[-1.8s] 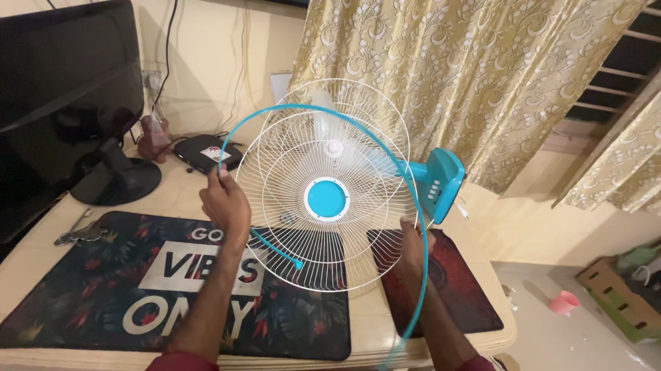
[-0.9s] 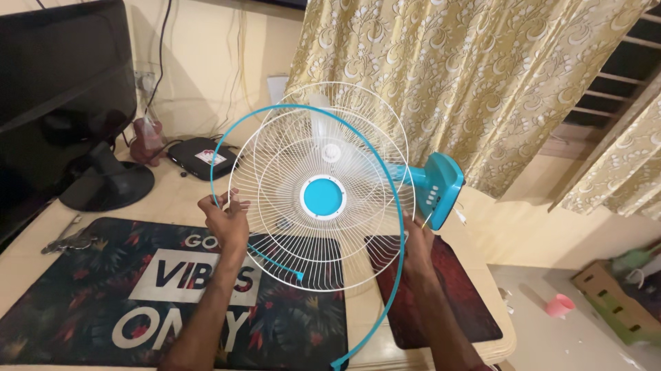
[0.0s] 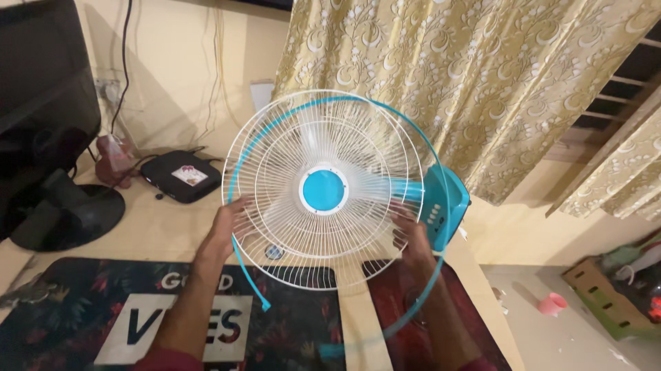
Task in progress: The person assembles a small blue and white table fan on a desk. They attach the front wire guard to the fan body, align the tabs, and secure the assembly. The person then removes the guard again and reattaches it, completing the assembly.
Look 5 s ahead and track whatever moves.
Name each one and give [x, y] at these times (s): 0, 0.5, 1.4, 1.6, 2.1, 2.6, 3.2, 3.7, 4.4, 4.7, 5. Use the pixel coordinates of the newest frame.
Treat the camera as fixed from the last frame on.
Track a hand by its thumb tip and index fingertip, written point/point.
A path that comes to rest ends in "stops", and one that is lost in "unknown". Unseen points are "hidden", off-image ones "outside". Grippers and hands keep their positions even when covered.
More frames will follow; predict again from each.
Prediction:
white wire front fan guard with blue hub: [323, 190] [322, 193] [326, 230] [329, 226] [326, 227] [331, 197] [317, 194] [317, 193] [320, 198] [319, 214] [317, 216]
blue plastic guard rim band: [362, 100] [355, 108] [364, 121] [361, 138] [367, 104] [376, 73] [363, 74] [373, 76] [373, 67] [366, 79] [367, 87]
yellow-handled screwdriver: [416, 218] [420, 217] [443, 254] [447, 254] [444, 254] [444, 233] [424, 237] [432, 226] [441, 232] [445, 235] [453, 241]
left hand: [242, 199]/[254, 199] [236, 202]/[251, 202] [221, 244]/[240, 239] [220, 240]/[232, 244] [210, 241]/[213, 248] [215, 208]/[224, 215] [206, 204]/[216, 213] [201, 214]/[211, 220] [209, 210]/[186, 216] [205, 211]/[184, 206] [208, 209]/[185, 210]
right hand: [394, 219]/[391, 208] [395, 221]/[395, 203] [413, 253]/[403, 237] [420, 266]/[414, 252] [411, 256]/[411, 237] [414, 232]/[411, 217] [404, 225]/[429, 213] [416, 223]/[418, 218] [421, 229]/[424, 225] [425, 224]/[424, 223] [426, 224]/[424, 223]

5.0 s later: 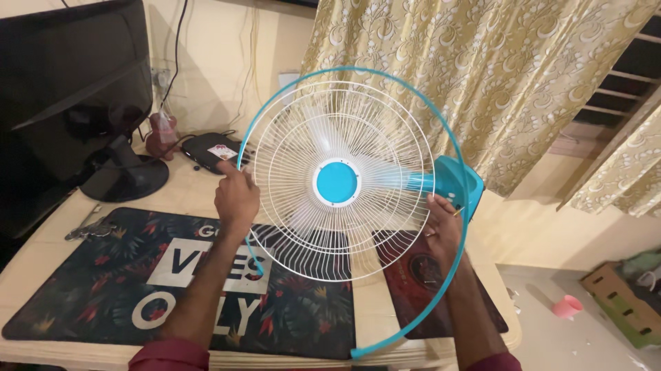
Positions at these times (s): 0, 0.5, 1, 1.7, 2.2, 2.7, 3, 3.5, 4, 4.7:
white wire front fan guard with blue hub: [337, 182] [320, 175] [297, 187] [300, 192] [321, 138] [331, 118] [308, 111] [333, 135] [340, 142] [335, 168]
blue plastic guard rim band: [384, 74] [362, 91] [322, 92] [331, 94] [335, 67] [47, 101] outside [29, 120] [89, 179] [93, 178]
yellow-handled screwdriver: [454, 213] [447, 201] hidden hidden hidden [489, 168] hidden hidden hidden hidden
left hand: [249, 169]/[231, 168] [229, 186]/[235, 190] [211, 204]/[187, 210] [203, 205]/[196, 205] [197, 156]/[196, 164] [179, 136]/[206, 155] [160, 127]/[181, 145] [212, 142]/[224, 148] [240, 134]/[248, 140] [238, 161]/[227, 179]
right hand: [431, 198]/[430, 197] [422, 192]/[417, 192] [397, 203]/[380, 196] [394, 209]/[388, 189] [420, 184]/[424, 155] [444, 147]/[458, 140] [425, 135]/[437, 133] [436, 143]/[444, 143] [433, 160]/[440, 156] [455, 190]/[442, 173]

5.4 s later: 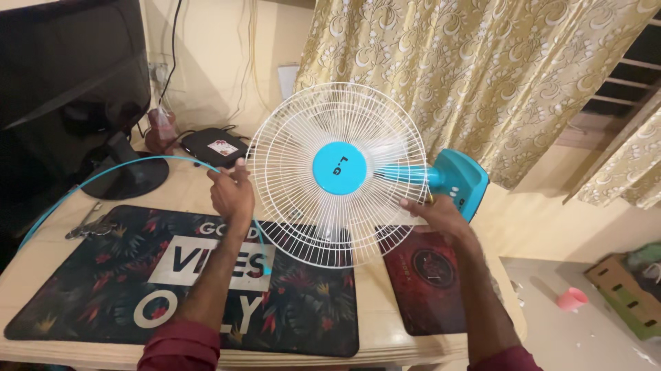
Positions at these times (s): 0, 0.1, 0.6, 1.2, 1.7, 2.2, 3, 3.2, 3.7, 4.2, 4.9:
white wire front fan guard with blue hub: [339, 168] [342, 166] [340, 157] [341, 153] [343, 152] [337, 161] [336, 175] stops
blue plastic guard rim band: [93, 177] [93, 178] [93, 173] [96, 173] [96, 175] [90, 177] [92, 179] [90, 179] [111, 125] [165, 102] [278, 96]
left hand: [243, 159]/[223, 173] [257, 159]/[230, 170] [267, 163]/[238, 166] [267, 160]/[246, 165] [269, 160]/[250, 169] [264, 167]/[247, 177] [259, 170]/[243, 182] [253, 166]/[238, 171] [298, 175]/[300, 164] [363, 171]/[354, 170] [225, 189]/[203, 175]
right hand: [403, 202]/[407, 200] [405, 199]/[410, 194] [404, 183]/[421, 182] [404, 175]/[423, 188] [404, 177]/[409, 183] [403, 181]/[415, 181] [412, 190]/[425, 189] [418, 188]/[442, 188] [417, 186]/[421, 187] [346, 220]/[340, 196] [390, 196]/[384, 192]

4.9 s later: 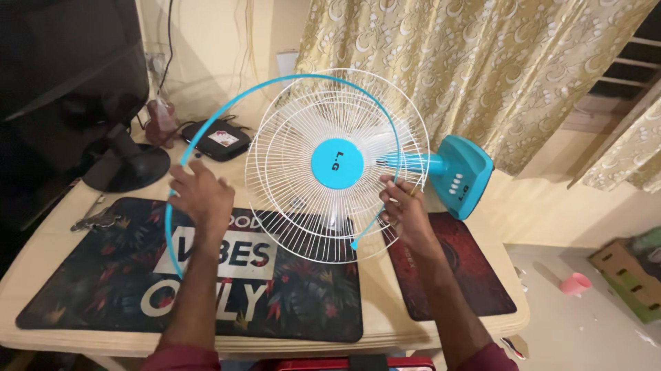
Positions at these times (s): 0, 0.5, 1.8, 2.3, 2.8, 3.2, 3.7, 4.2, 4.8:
blue plastic guard rim band: [274, 81] [287, 77] [347, 30] outside [336, 16] [330, 70] [330, 71] [327, 64] [331, 60]
yellow-handled screwdriver: [413, 191] [441, 186] [435, 189] [445, 200] [443, 194] [437, 194] [432, 193] [435, 203] [403, 262]
left hand: [222, 179]/[199, 164] [224, 272]/[249, 241] [344, 237]/[337, 206] [323, 226]/[335, 215] [323, 226]/[338, 218] [343, 236]/[344, 222] [359, 233]/[352, 224] stops
right hand: [390, 185]/[383, 180] [415, 177]/[410, 173] [419, 172]/[414, 162] [435, 180]/[429, 169] [428, 179]/[420, 170] [415, 182]/[407, 177] [411, 182]/[413, 184] [411, 206]/[424, 198] [397, 265]/[407, 252]

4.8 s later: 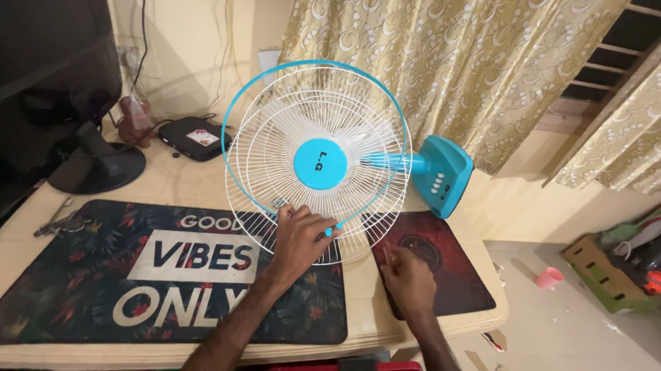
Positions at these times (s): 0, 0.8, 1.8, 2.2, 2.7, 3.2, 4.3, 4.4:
yellow-handled screwdriver: [388, 262] [386, 283] stops
right hand: [383, 266]/[392, 252] [414, 263]/[416, 254] [420, 254]/[415, 244] [363, 230]/[358, 226] [356, 229]/[349, 227] [355, 227]/[348, 231] [356, 224]/[354, 220] [354, 223]/[353, 220]

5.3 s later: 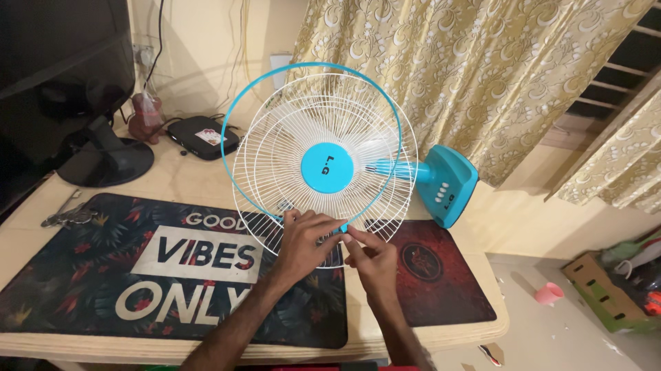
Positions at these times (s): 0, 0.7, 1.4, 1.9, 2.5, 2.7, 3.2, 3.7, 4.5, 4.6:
blue plastic guard rim band: [312, 64] [312, 64] [315, 67] [319, 69] [313, 66] [320, 69] [316, 71] [319, 97] [322, 67] [324, 88]
left hand: [341, 238]/[344, 222] [340, 241]/[346, 223] [338, 237]/[342, 221] [324, 240]/[345, 217] [325, 241]/[347, 215] [324, 239]/[345, 213] [322, 232]/[341, 216] [327, 232]/[342, 217] [325, 221]/[347, 207] [326, 220]/[346, 206]
right hand: [346, 240]/[348, 228] [355, 230]/[356, 227] [355, 231]/[354, 228] [356, 229]/[354, 227] [354, 229]/[355, 225] [356, 230]/[355, 227] [358, 224]/[356, 227] [360, 225]/[356, 223] [364, 220]/[361, 216] [363, 220]/[360, 216]

